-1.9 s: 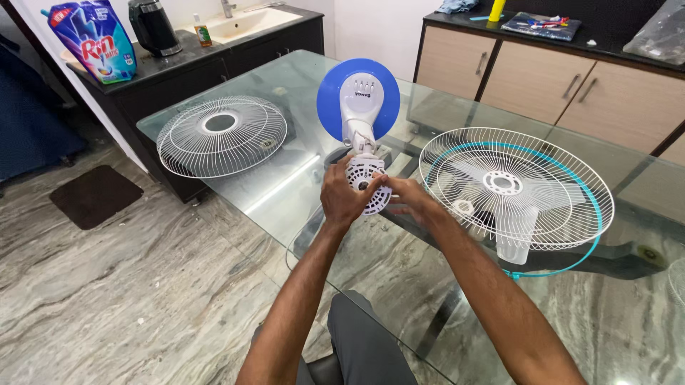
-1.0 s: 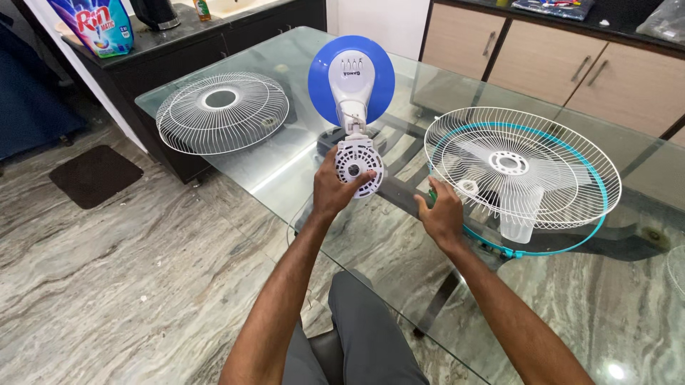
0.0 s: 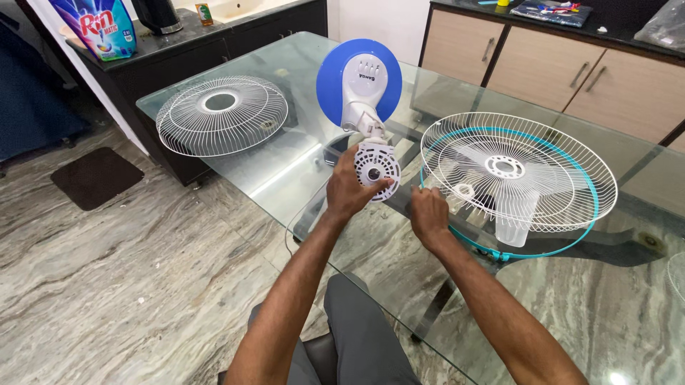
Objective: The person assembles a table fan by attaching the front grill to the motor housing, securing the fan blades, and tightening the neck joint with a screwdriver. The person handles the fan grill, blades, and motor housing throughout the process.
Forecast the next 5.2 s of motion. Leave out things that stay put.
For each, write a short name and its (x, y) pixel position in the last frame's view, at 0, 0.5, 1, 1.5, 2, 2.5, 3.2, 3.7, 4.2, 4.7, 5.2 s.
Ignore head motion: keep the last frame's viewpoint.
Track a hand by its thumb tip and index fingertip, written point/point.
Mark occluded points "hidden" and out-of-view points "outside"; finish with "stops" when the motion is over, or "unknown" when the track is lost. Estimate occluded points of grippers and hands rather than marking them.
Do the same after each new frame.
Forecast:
white table fan body with blue base: (368, 122) (368, 123) (364, 120) (359, 118) (371, 117) (372, 115) (356, 121) (351, 128) (361, 126) (359, 127) (357, 131)
green-handled screwdriver: (421, 185) (425, 181) (411, 167) (396, 164) hidden hidden hidden hidden hidden (387, 159) (419, 157)
left hand: (391, 182)/(357, 144) (393, 178)/(356, 152) (392, 175)/(356, 152) (391, 172)/(353, 153) (390, 198)/(373, 145) (377, 178)/(369, 149) (368, 166)/(356, 148) (341, 145)/(356, 148) (348, 135)/(364, 145) (366, 160)/(352, 141) (332, 166)/(338, 147)
right hand: (417, 204)/(415, 192) (414, 208)/(414, 195) (397, 171)/(402, 155) (371, 175)/(388, 148) (368, 188)/(408, 134) (380, 185)/(410, 129) (393, 189)/(405, 134) (366, 196)/(388, 147) (333, 187)/(379, 147) (373, 165)/(375, 158) (409, 149)/(399, 151)

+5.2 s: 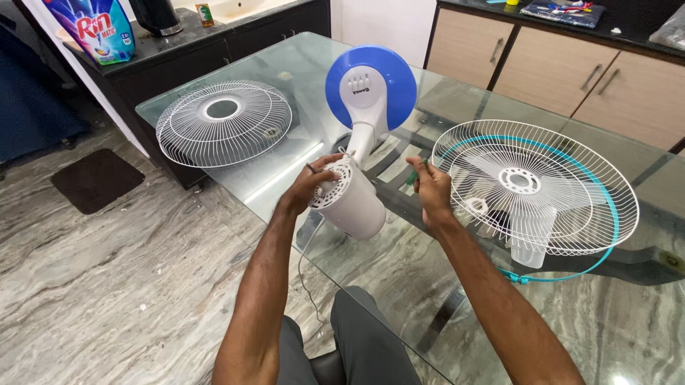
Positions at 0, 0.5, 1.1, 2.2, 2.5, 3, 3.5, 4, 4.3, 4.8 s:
green-handled screwdriver: (427, 167) (389, 163) (396, 162) (394, 163) (389, 164) (385, 161) (377, 160) stops
left hand: (335, 178)/(342, 156) (334, 183)/(342, 163) (350, 189)/(356, 172) (333, 182)/(342, 181) (317, 178)/(325, 178) (371, 182)/(356, 171) (368, 181)/(366, 168) (369, 183)/(366, 167) (367, 184)/(347, 168) (366, 183)/(362, 187)
right hand: (416, 159)/(406, 160) (402, 158)/(393, 160) (410, 158)/(401, 158) (399, 158)/(397, 160) (394, 157)/(393, 159) (387, 154)/(387, 157) (380, 156)/(380, 157) (371, 160)/(387, 157) (372, 161)/(387, 158) (373, 158)/(382, 158)

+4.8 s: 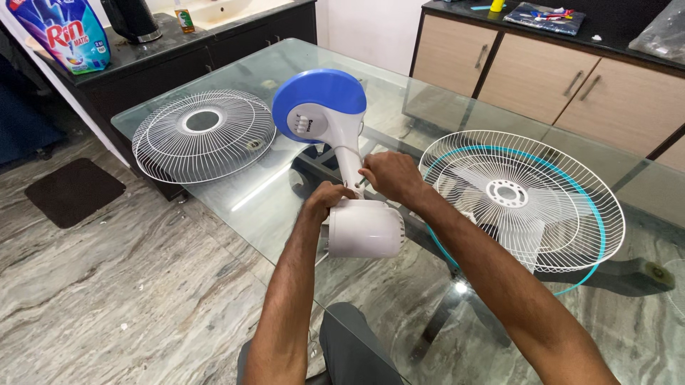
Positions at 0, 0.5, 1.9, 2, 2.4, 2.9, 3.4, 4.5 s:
white table fan body with blue base: (347, 157) (372, 161) (353, 134) stops
green-handled screwdriver: (365, 176) (383, 169) (368, 175) stops
left hand: (354, 197)/(350, 200) (361, 203)/(364, 195) (358, 183)/(348, 167) stops
right hand: (360, 173)/(369, 172) (376, 172)/(383, 166) (364, 179)/(370, 172) (361, 179)/(367, 173) (366, 174)/(384, 178) (366, 180)/(377, 173) stops

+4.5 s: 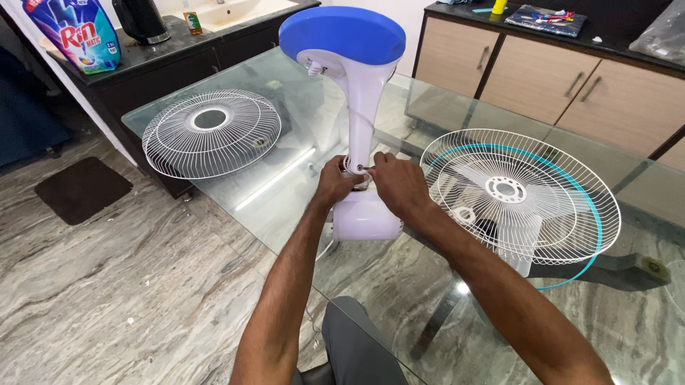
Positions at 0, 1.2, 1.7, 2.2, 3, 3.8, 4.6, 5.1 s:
right hand: (367, 171)/(381, 167) (369, 169)/(380, 161) (364, 166)/(383, 168) (367, 170)/(377, 160) (366, 170)/(374, 159) (363, 171)/(374, 154) (368, 167)/(388, 174) (364, 169)/(384, 162)

